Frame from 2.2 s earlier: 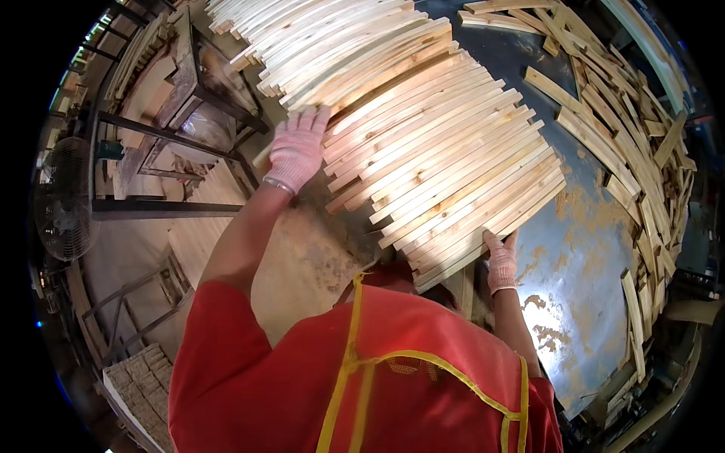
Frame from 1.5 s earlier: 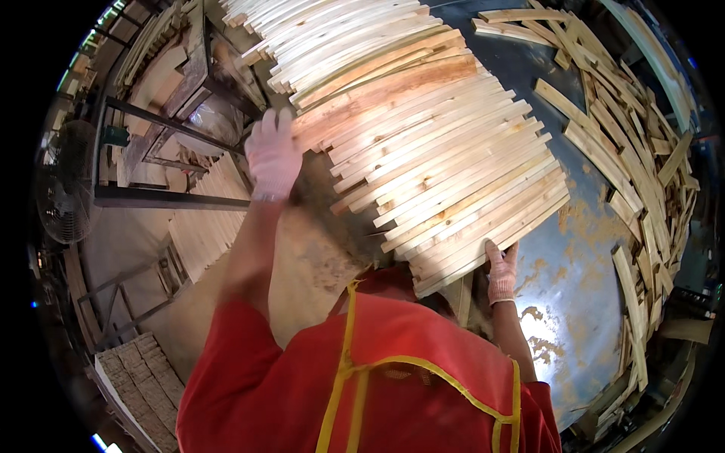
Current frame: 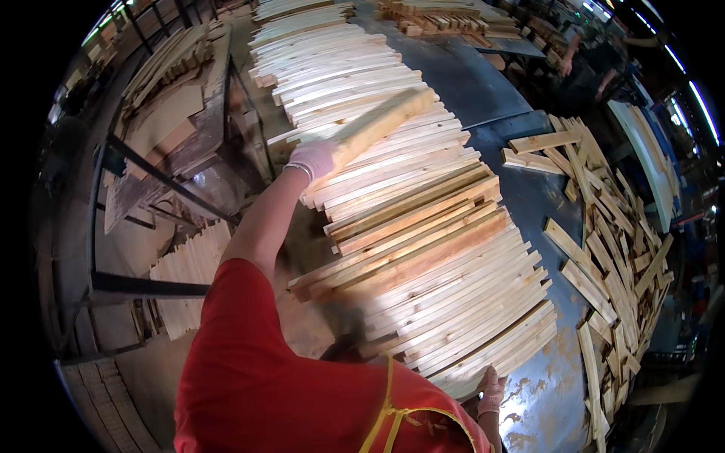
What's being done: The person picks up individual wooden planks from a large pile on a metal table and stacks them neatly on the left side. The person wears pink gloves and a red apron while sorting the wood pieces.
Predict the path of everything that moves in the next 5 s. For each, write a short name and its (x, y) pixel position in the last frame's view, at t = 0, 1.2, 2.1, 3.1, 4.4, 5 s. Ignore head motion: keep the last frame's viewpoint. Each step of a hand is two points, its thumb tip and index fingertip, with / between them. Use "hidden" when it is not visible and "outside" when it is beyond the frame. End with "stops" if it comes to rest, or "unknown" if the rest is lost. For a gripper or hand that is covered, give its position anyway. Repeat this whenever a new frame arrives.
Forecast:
yellowish wooden plank: (372, 127) (400, 153) (400, 153) hidden hidden hidden
bundle of wooden planks: (476, 323) (471, 333) (488, 327) (403, 101) (386, 102) (386, 102)
wooden plank: hidden hidden hidden hidden (597, 363) (561, 319)
left hand: (332, 163)/(331, 145) (402, 280)/(411, 237) (447, 360)/(434, 328) (347, 137)/(352, 117) (418, 280)/(433, 248) (504, 340)/(505, 306)
right hand: (491, 369)/(501, 363) (475, 365)/(495, 365) (506, 367)/(509, 366) (455, 109)/(454, 108) (573, 325)/(580, 323) (574, 304)/(560, 305)

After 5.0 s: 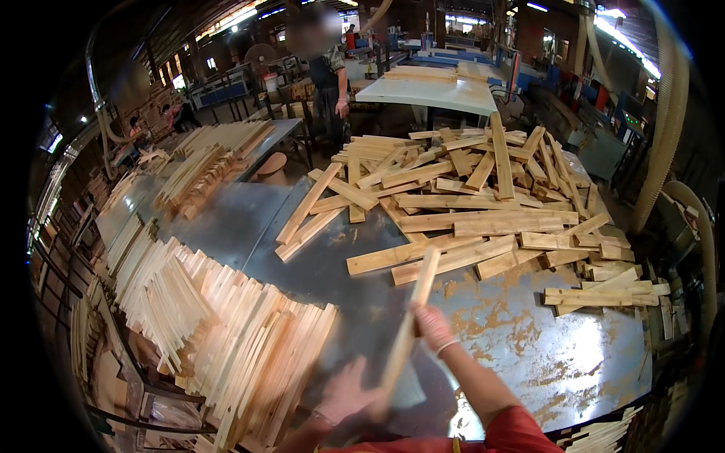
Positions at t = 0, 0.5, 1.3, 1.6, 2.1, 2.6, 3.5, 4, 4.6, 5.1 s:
wooden plank: (408, 328) (315, 372) (315, 372) (315, 372) (315, 372) hidden hidden hidden hidden hidden
wooden plank: (600, 298) (600, 298) (573, 309) (553, 341) (420, 360) (326, 356) stops
wooden plank: (600, 289) (594, 293) (587, 297) (563, 317) (568, 321) (568, 321) (397, 364) (321, 383) stops
pair of wooden planks: hidden hidden hidden hidden hidden hidden (640, 296) (640, 296) (611, 287) (587, 298)
left hand: (379, 389)/(360, 362) (304, 382)/(300, 359) (420, 394)/(411, 373) (437, 388)/(424, 364) (389, 407)/(373, 396) (323, 396)/(302, 372) (380, 405)/(372, 391) (396, 392)/(382, 366) (447, 392)/(441, 370) (448, 391)/(443, 368)
right hand: (413, 302)/(408, 313) (468, 371)/(466, 371) (572, 307)/(566, 305) (534, 349)/(537, 343) (439, 398)/(437, 386) (563, 330)/(573, 337) (476, 386)/(480, 370) (493, 376)/(492, 369) (599, 311)/(606, 290) (569, 329)/(571, 310)

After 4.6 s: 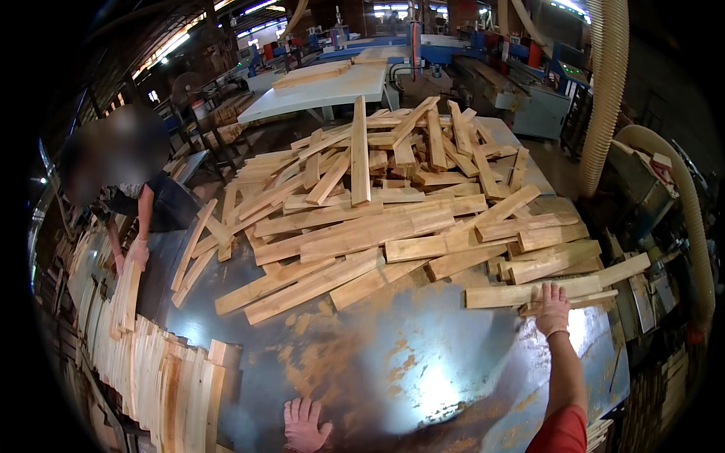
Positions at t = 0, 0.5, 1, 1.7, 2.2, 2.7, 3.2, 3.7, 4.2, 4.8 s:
pair of wooden planks: (538, 296) (484, 326) (401, 386) (263, 421) (216, 406) (218, 412) (218, 412) hidden hidden hidden
wooden plank: hidden (540, 299) (540, 299) (540, 299) (540, 299) (452, 321) (291, 400) (228, 412) stops
wooden plank: hidden hidden hidden hidden hidden (441, 381) (441, 381) (441, 381) (406, 350) (266, 417)
left hand: (330, 428)/(318, 406) (331, 427)/(319, 404) (338, 423)/(326, 402) (296, 421)/(280, 409) (237, 417)/(214, 397) (321, 438)/(306, 420) (308, 429)/(297, 408) (250, 430)/(228, 412) (312, 438)/(296, 419) (294, 424)/(281, 400)
right hand: (540, 313)/(548, 284) (493, 345)/(495, 319) (424, 386)/(432, 349) outside/(298, 441) (421, 365)/(435, 342) (454, 328)/(450, 308) (288, 407)/(302, 401) (405, 376)/(413, 352) (442, 342)/(441, 319) (293, 446)/(303, 430)

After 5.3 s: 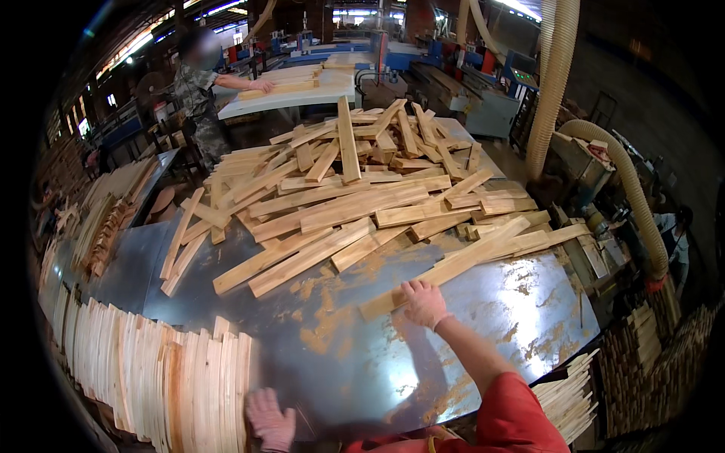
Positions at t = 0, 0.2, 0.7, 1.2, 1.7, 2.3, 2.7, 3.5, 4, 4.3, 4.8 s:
wooden plank: (431, 280) (414, 291) (372, 331) (275, 391) (248, 390) (248, 390) (248, 390) hidden hidden hidden hidden
wooden plank: hidden hidden hidden (394, 262) (348, 280) (344, 350) (344, 350) (277, 380) (256, 388) (251, 400) hidden
wooden plank: hidden hidden hidden (380, 250) (383, 253) (309, 294) (315, 311) (302, 360) (287, 329) (270, 385) (256, 399)
wooden plank: hidden hidden hidden hidden hidden (330, 303) (327, 324) (312, 379) (312, 379) (312, 379) (298, 387)
wooden plank: hidden hidden hidden hidden hidden (371, 276) (357, 315) (317, 345) stops
left hand: (290, 412)/(266, 392) (318, 415)/(299, 397) (325, 410)/(303, 390) (276, 437)/(256, 413) (309, 404)/(291, 388) (312, 405)/(292, 389) (315, 399)/(298, 382) (293, 386)/(288, 382) (275, 401)/(249, 383) (285, 407)/(271, 397) (299, 412)/(310, 403)
right hand: (403, 312)/(404, 286) (411, 301)/(406, 275) (349, 329)/(364, 327) (331, 373)/(341, 362) (378, 282)/(385, 256) (378, 310)/(375, 279) (391, 349)/(391, 318) (328, 392)/(330, 359) (324, 381)/(330, 358) (329, 422)/(329, 391) (331, 402)/(327, 387)

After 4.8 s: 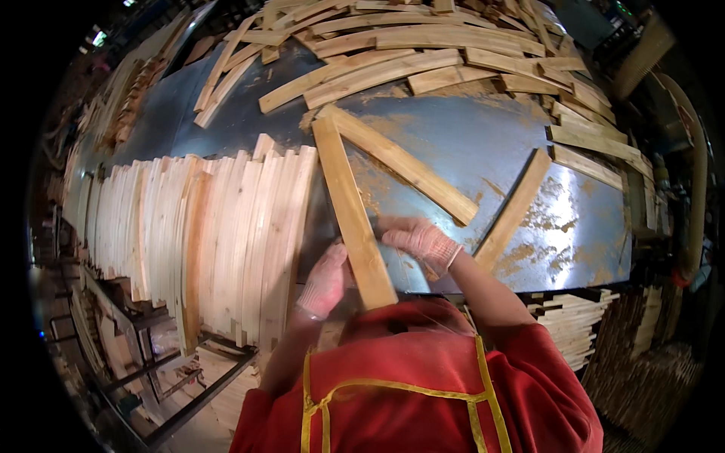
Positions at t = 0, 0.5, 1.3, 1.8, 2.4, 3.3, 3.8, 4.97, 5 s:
wooden plank: (353, 213) (324, 226) (295, 241) hidden hidden hidden hidden hidden hidden
wooden plank: (402, 164) (365, 222) (310, 244) (310, 244) (310, 244) hidden hidden hidden hidden
brownish wooden plank: (513, 210) (513, 210) (506, 212) (439, 192) (376, 211) (324, 243) stops
pale wooden plank: hidden (561, 130) (561, 130) (528, 124) (529, 213) (597, 325) (570, 320) hidden hidden
wooden plank: hidden hidden hidden hidden hidden hidden hidden (431, 161) (417, 169)
left hand: (344, 248)/(356, 238) (328, 289)/(319, 273) (378, 277)/(371, 242) (395, 258)/(387, 222) (363, 291)/(352, 277) (385, 255)/(387, 224) (399, 239)/(396, 212) (440, 225)/(415, 194) (443, 223)/(412, 191)
right hand: (385, 239)/(380, 221) (374, 276)/(376, 240) (479, 229)/(498, 212) (515, 130)/(514, 111) (515, 236)/(525, 211) (570, 333)/(575, 334) (590, 318)/(598, 317) (461, 233)/(473, 202) (445, 251)/(459, 216)

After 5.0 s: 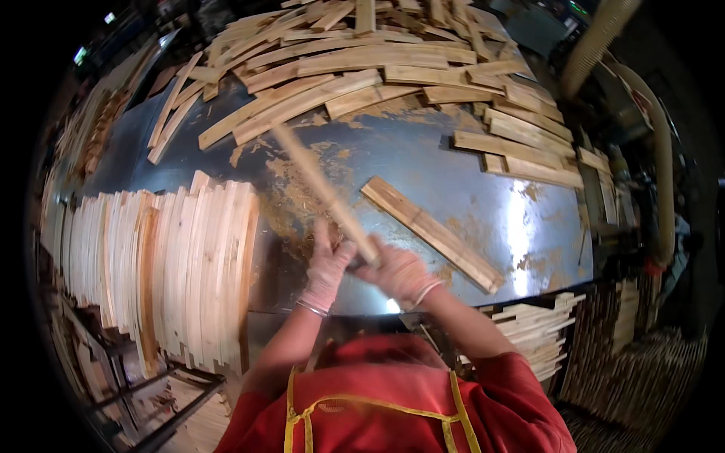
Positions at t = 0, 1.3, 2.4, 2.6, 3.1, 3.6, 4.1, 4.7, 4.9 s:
brownish wooden plank: (433, 234) (366, 219) (368, 226) (357, 227) (365, 245) (279, 259) (258, 269) stops
wooden plank: hidden (519, 168) (389, 237) (363, 232) (349, 237) (289, 258) (264, 271) stops
wooden plank: hidden hidden (518, 179) (518, 179) (430, 219) (298, 254) (275, 261) stops
pair of wooden planks: hidden (540, 206) (540, 206) (540, 206) (540, 206) (540, 206) (540, 206) (475, 243) (392, 245)
left hand: (353, 245)/(328, 216) (353, 266)/(336, 242) (356, 278)/(360, 256) (361, 276)/(348, 258) (338, 263)/(342, 261) (286, 314)/(265, 291) (327, 300)/(313, 272) (378, 294)/(370, 272) (373, 327)/(369, 296)
right hand: (356, 274)/(376, 237) (465, 175)/(474, 175) (369, 273)/(387, 252) (402, 251)/(409, 230) (411, 276)/(420, 242) (289, 306)/(300, 288) (463, 199)/(473, 193) (461, 266)/(473, 251) (389, 309)/(391, 281)

